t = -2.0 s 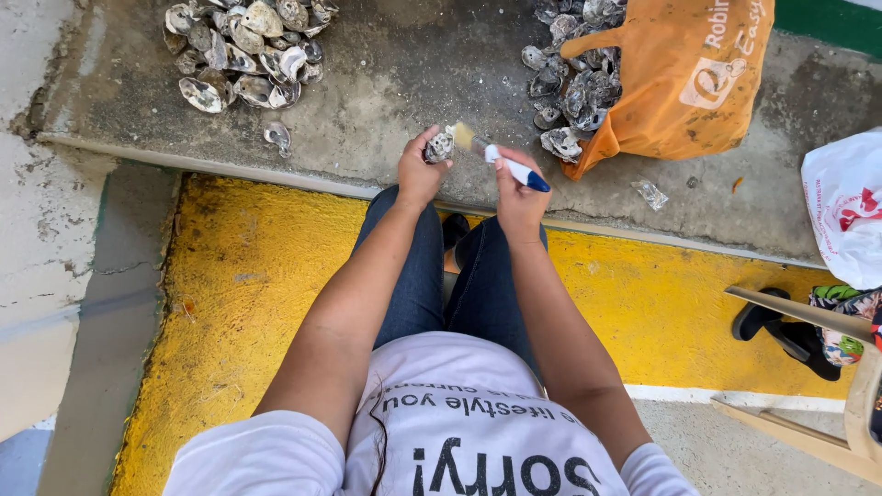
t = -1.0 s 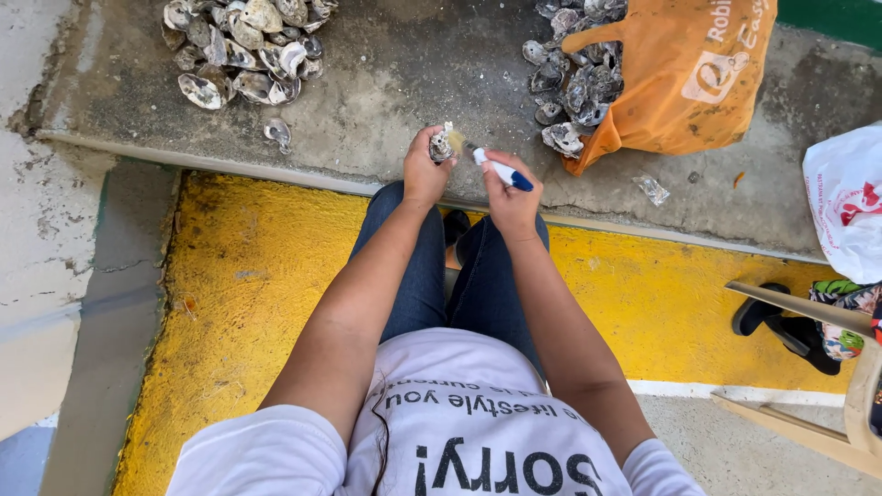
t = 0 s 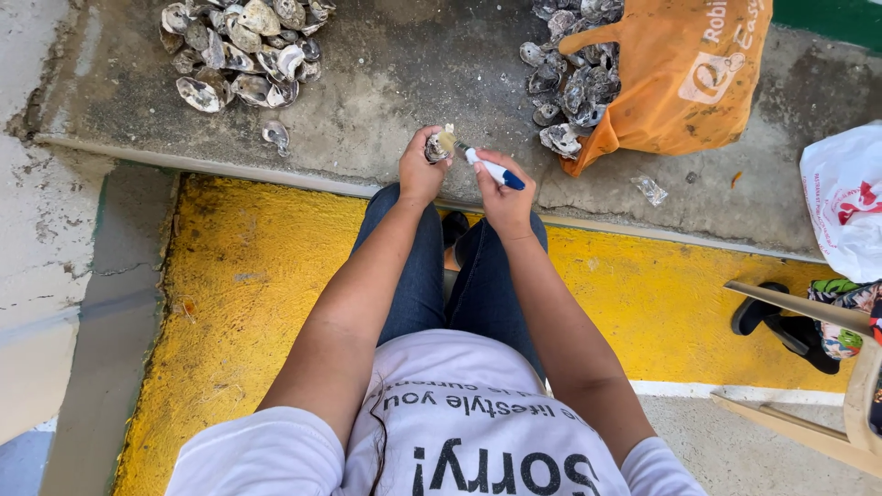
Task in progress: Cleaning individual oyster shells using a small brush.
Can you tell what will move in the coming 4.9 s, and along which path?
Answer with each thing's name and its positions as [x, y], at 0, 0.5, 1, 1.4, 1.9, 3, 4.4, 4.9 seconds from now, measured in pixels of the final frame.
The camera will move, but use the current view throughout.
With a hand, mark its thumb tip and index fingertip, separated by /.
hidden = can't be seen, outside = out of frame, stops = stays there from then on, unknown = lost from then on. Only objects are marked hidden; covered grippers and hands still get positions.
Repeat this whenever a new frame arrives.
small brush with white and blue handle: [482, 163] [489, 158] [489, 157] [494, 157] [482, 169] [502, 157] [499, 148] [475, 157]
left hand: [451, 158]/[439, 129] [449, 160]/[441, 129] [448, 159]/[439, 132] [448, 160]/[437, 126] [447, 161]/[434, 126] [450, 163]/[441, 123] [438, 149]/[436, 127] [418, 129]/[438, 136]
right hand: [481, 164]/[483, 152] [484, 162]/[487, 151] [487, 162]/[488, 151] [487, 162]/[489, 152] [477, 173]/[480, 163] [498, 159]/[500, 147] [493, 155]/[495, 144] [478, 161]/[482, 148]

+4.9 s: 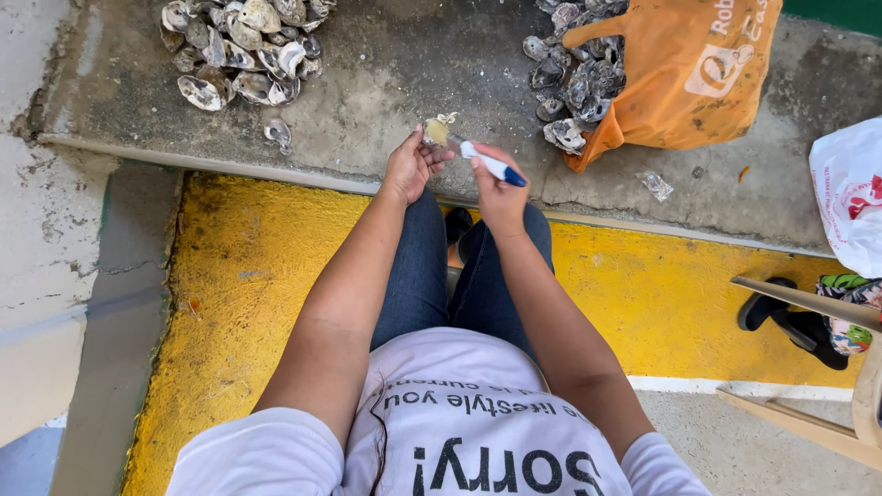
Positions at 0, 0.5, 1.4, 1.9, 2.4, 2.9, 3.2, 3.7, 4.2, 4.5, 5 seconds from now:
small brush with white and blue handle: [475, 154] [485, 155] [484, 154] [464, 162] [488, 157] [467, 162] [475, 155] [489, 151] [492, 146] [489, 152] [475, 161]
rough grey-white oyster shell: [438, 128] [436, 130] [429, 130] [431, 128] [438, 142] [435, 147] [433, 143] [434, 141] [434, 140] stops
left hand: [418, 126]/[438, 133] [415, 124]/[440, 133] [415, 128]/[436, 132] [416, 129]/[434, 131] [447, 158]/[440, 119] [442, 158]/[435, 132] [437, 148]/[430, 135] [437, 147]/[429, 135] [434, 146]/[429, 133] [429, 144]/[428, 130] [425, 141]/[426, 128]
right hand: [478, 158]/[482, 145] [479, 156]/[480, 146] [477, 157]/[478, 147] [463, 166]/[465, 155] [483, 158]/[485, 149] [465, 165]/[465, 155] [475, 158]/[474, 147] [486, 154]/[487, 142] [487, 151]/[489, 140] [482, 154]/[483, 146] [479, 162]/[480, 152]

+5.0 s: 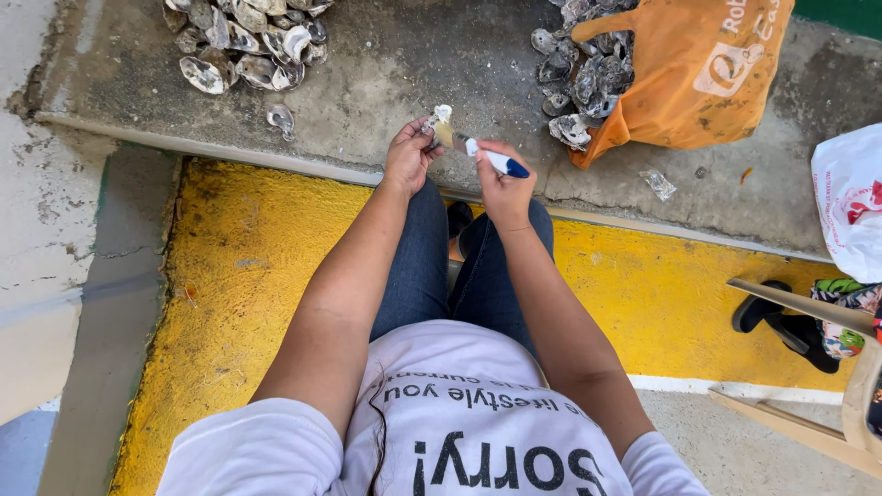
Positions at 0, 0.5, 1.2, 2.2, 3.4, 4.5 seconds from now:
small brush with white and blue handle: [481, 152] [497, 146] [479, 159] [496, 154] [504, 151] [519, 165]
rough grey-white oyster shell: [437, 124] [436, 126] [439, 134] [442, 136] [435, 132] [382, 90]
left hand: [429, 131]/[430, 119] [428, 130]/[430, 118] [445, 142]/[440, 123] [445, 144]/[439, 135] [431, 131]/[431, 125] [382, 98]/[376, 82]
right hand: [485, 153]/[486, 143] [493, 147]/[493, 139] [472, 158]/[480, 146] [488, 150]/[491, 141] [496, 145]/[499, 137] [505, 164]/[509, 152]

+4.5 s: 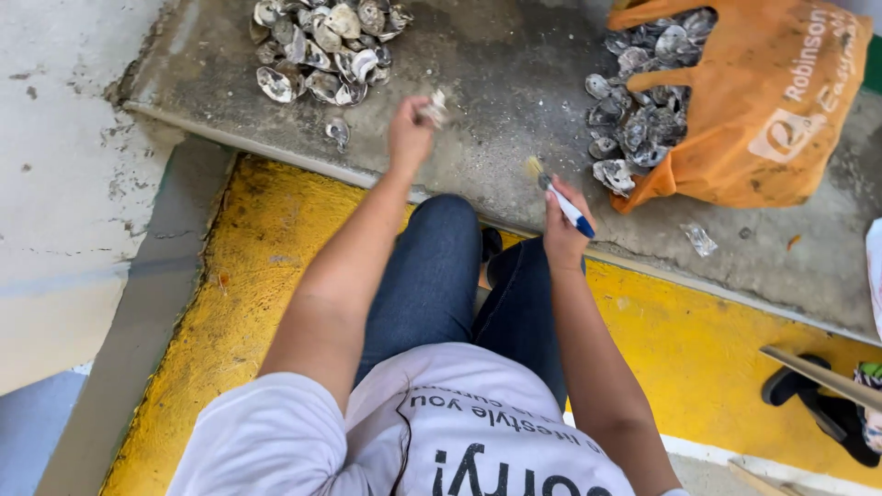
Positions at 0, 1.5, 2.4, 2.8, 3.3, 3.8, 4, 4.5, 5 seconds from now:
small brush with white and blue handle: [560, 198] [547, 209] [552, 176] [547, 174] [530, 170] [548, 167] [533, 171] [543, 174] [532, 175]
small pale oyster shell: hidden [556, 110] [490, 139] stops
left hand: [432, 118]/[428, 103] [548, 114]/[546, 108] [490, 151]/[486, 144] [489, 156]/[490, 137] [491, 156]/[494, 139] [491, 156]/[494, 139] [491, 156]/[495, 142] [487, 151]/[491, 139] [483, 150]/[488, 139]
right hand: [546, 196]/[551, 185] [538, 203]/[543, 197] [539, 170]/[542, 163] [538, 168]/[541, 160] [521, 168]/[528, 158] [536, 162]/[541, 155] [523, 168]/[527, 158] [534, 169]/[539, 162] [520, 174]/[525, 165]

